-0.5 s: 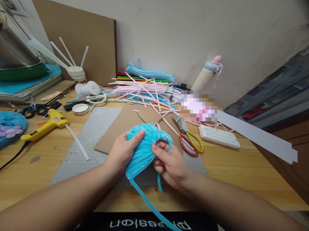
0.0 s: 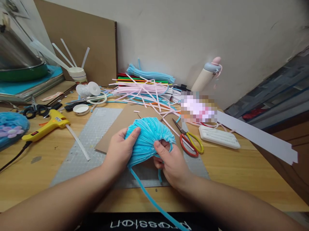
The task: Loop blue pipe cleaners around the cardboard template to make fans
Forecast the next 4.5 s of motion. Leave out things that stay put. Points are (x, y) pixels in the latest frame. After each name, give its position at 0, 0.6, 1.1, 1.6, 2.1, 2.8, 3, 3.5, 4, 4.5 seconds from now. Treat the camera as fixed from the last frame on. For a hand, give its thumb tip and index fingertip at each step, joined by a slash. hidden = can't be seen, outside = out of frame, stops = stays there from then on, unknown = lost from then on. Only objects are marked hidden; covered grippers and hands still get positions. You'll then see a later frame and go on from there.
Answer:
blue pipe cleaner fan on cardboard template: (147, 139) (147, 137) (145, 138) (145, 139) (145, 139) (144, 138) (145, 138) (144, 138) (145, 151) (141, 160)
left hand: (140, 130)/(141, 134) (140, 128)/(141, 132) (138, 128)/(138, 133) (137, 128)/(138, 133) (138, 129)/(139, 133) (138, 129)/(139, 132) (139, 130)/(140, 132) (136, 127)/(138, 130) (141, 133)/(130, 113) (155, 165)/(154, 146)
right hand: (155, 141)/(155, 147) (155, 141)/(156, 148) (152, 148)/(157, 156) (152, 148)/(154, 156) (152, 149)/(155, 156) (152, 150)/(155, 153) (151, 150)/(154, 154) (155, 142)/(151, 152) (163, 135)/(160, 149) (156, 143)/(155, 156)

